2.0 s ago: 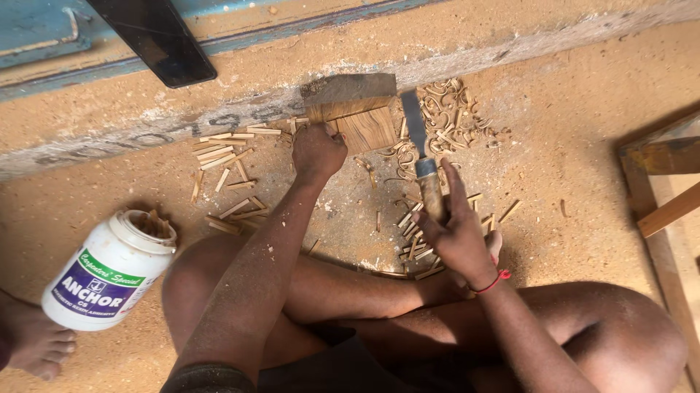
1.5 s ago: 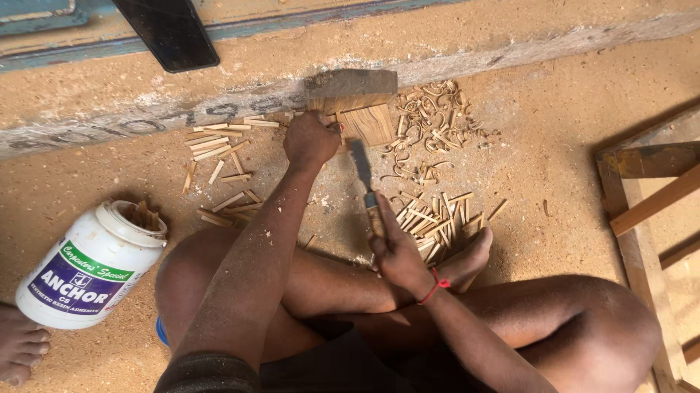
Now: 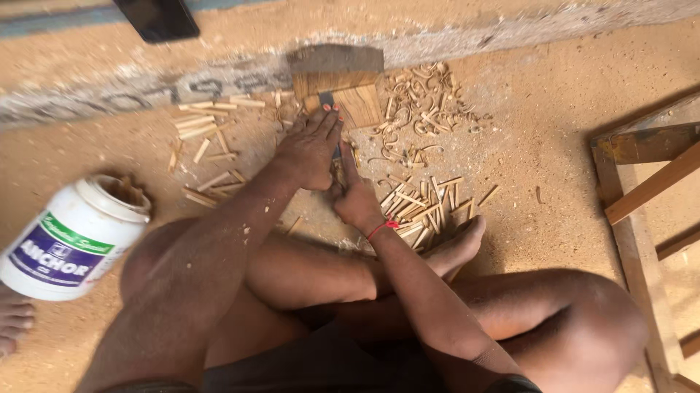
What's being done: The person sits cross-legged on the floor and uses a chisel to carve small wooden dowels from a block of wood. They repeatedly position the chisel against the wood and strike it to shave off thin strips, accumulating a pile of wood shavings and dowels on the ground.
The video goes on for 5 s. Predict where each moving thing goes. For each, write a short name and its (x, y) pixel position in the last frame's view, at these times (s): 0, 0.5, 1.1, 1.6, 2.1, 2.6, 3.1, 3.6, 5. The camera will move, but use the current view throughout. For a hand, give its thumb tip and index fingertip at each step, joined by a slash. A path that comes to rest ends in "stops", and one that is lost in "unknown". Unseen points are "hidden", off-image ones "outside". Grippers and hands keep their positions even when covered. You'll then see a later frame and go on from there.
wood-handled chisel: (335, 153) (410, 153) (354, 186) (349, 187) (343, 152) (465, 140) (477, 145) (516, 139) (473, 152)
small wooden dowel: (324, 88) (323, 103) (323, 108) (318, 101) (318, 101) (319, 104) (381, 140) (372, 165) hidden
left hand: (327, 173)/(336, 117) (338, 118)/(323, 112) (339, 119)/(327, 119) (329, 201)/(345, 156) (323, 162)/(341, 121) (334, 122)/(316, 110) (362, 160)/(368, 135) (345, 169)/(347, 160) (191, 207)/(192, 201)
right hand: (335, 187)/(348, 141) (398, 194)/(430, 147) (355, 223)/(367, 177) (349, 223)/(361, 176) (344, 187)/(358, 138) (448, 189)/(485, 133) (455, 188)/(498, 131) (484, 184)/(543, 128) (449, 202)/(493, 143)

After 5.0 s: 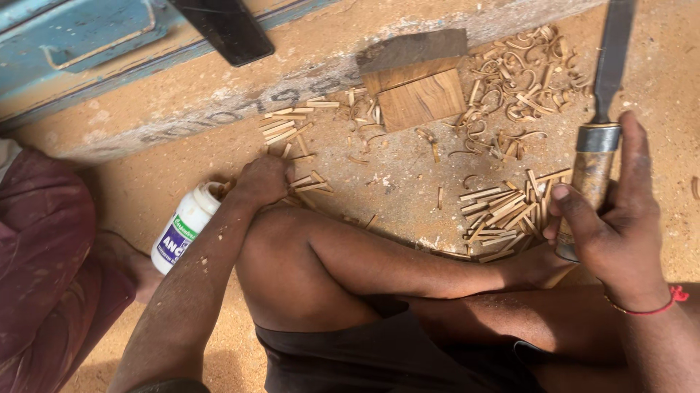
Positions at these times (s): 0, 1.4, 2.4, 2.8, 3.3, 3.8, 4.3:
wood-handled chisel: (599, 129) (456, 170) (441, 178) (438, 179) (430, 146) (505, 112) (474, 155)
left hand: (287, 189)/(288, 184) (422, 95)/(412, 99) (418, 162)/(429, 137) (415, 209)/(432, 148) (414, 181)/(423, 108) (401, 107)/(396, 103) (417, 91)/(406, 93)
right hand: (560, 193)/(634, 115) (459, 216)/(470, 163) (445, 217)/(457, 165) (436, 218)/(452, 169) (427, 177)/(444, 126) (478, 155)/(520, 101) (466, 201)/(493, 143)

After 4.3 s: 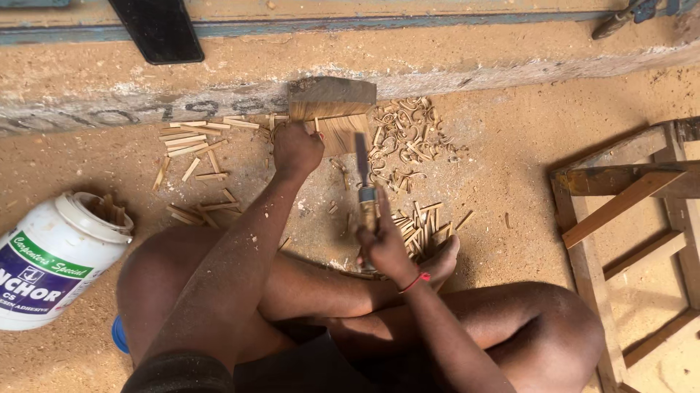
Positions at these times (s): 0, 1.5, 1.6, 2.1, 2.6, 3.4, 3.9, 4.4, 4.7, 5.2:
wood-handled chisel: (366, 191) (342, 166) (375, 160) (471, 186) (482, 183) (447, 191) (434, 192) (427, 198) (422, 201) (417, 198)
small wooden dowel: (317, 129) (315, 129) (315, 129) (341, 148) (351, 184) (183, 210) (207, 202) hidden hidden hidden
left hand: (319, 132)/(307, 132) (308, 162)/(324, 128) (300, 148)/(312, 122) (335, 151)/(335, 147) (346, 174)/(348, 168) (175, 222)/(179, 211) (197, 212)/(198, 201) (166, 235)/(185, 220) (175, 219)/(171, 210) (204, 194)/(211, 158)
right hand: (359, 230)/(380, 182) (335, 198)/(353, 157) (362, 194)/(386, 147) (449, 222)/(482, 173) (456, 225)/(496, 176) (430, 235)/(459, 179) (419, 238)/(446, 182) (414, 244)/(442, 192) (412, 248)/(437, 194) (404, 246)/(427, 188)

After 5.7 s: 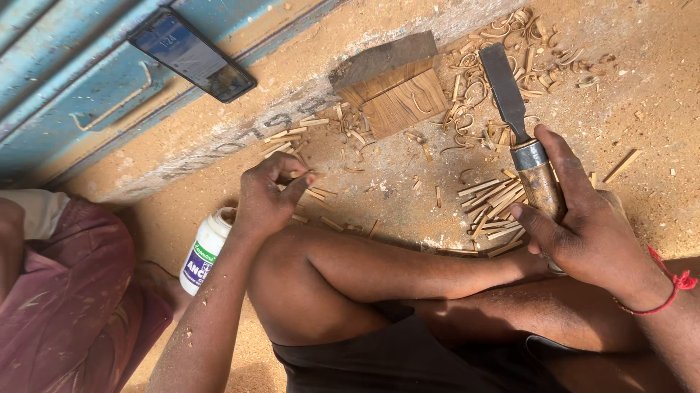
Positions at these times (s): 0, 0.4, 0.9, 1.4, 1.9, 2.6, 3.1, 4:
wood-handled chisel: (526, 150) (523, 149) (531, 145) (527, 147) (487, 166) (436, 176) (431, 178) (477, 116)
small wooden dowel: (304, 174) (356, 147) (399, 116) (398, 116) (396, 105) (401, 104) (393, 101) (393, 101)
left hand: (309, 175)/(303, 171) (353, 150)/(345, 156) (402, 123)/(388, 116) (408, 119)/(397, 122) (404, 99)/(396, 103) (412, 99)/(399, 105) (413, 192)/(428, 149) (408, 145)/(399, 119)
right hand: (516, 214)/(545, 132) (510, 209)/(539, 127) (519, 204)/(548, 124) (518, 204)/(542, 127) (487, 217)/(503, 153) (440, 215)/(447, 162) (438, 216)/(445, 165) (459, 149)/(496, 99)

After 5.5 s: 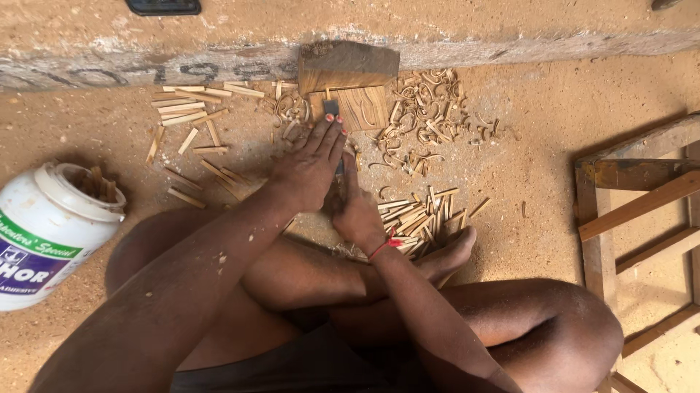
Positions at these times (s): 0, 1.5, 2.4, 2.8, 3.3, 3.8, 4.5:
wood-handled chisel: (339, 164) (343, 161) (375, 156) (435, 139) (530, 128) (496, 191) (477, 187)
small wooden dowel: (328, 95) (328, 95) (330, 103) (367, 132) (340, 147) (156, 174) hidden
left hand: (319, 177)/(339, 127) (332, 187)/(347, 127) (333, 101)/(333, 90) (359, 131)/(371, 97) (335, 145)/(343, 127) (134, 168)/(150, 165) (152, 188)/(166, 179)
right hand: (331, 194)/(353, 150) (332, 204)/(355, 149) (375, 193)/(386, 148) (423, 170)/(452, 131) (490, 167)/(559, 131) (475, 231)/(475, 239) (464, 234)/(492, 188)

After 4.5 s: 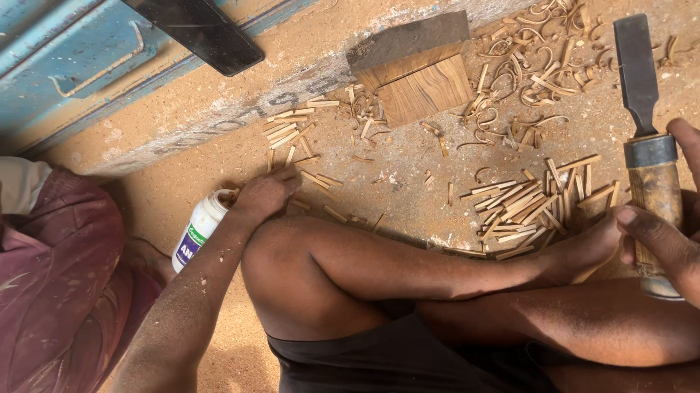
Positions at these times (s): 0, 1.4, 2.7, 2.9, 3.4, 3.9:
wood-handled chisel: (649, 144) (647, 148) (456, 174) (456, 176) (450, 173) (440, 157)
small wooden dowel: hidden (410, 101) (422, 87) (422, 87) (416, 87) (416, 87)
left hand: (290, 192)/(298, 184) (406, 104)/(399, 96) (431, 83)/(418, 82) (431, 84)/(417, 82) (427, 156)/(441, 138) (428, 198)/(436, 126)
right hand: (626, 215)/(682, 141) (628, 221)/(679, 130) (457, 217)/(470, 164) (456, 218)/(471, 167) (451, 214)/(467, 159) (439, 196)/(457, 143)

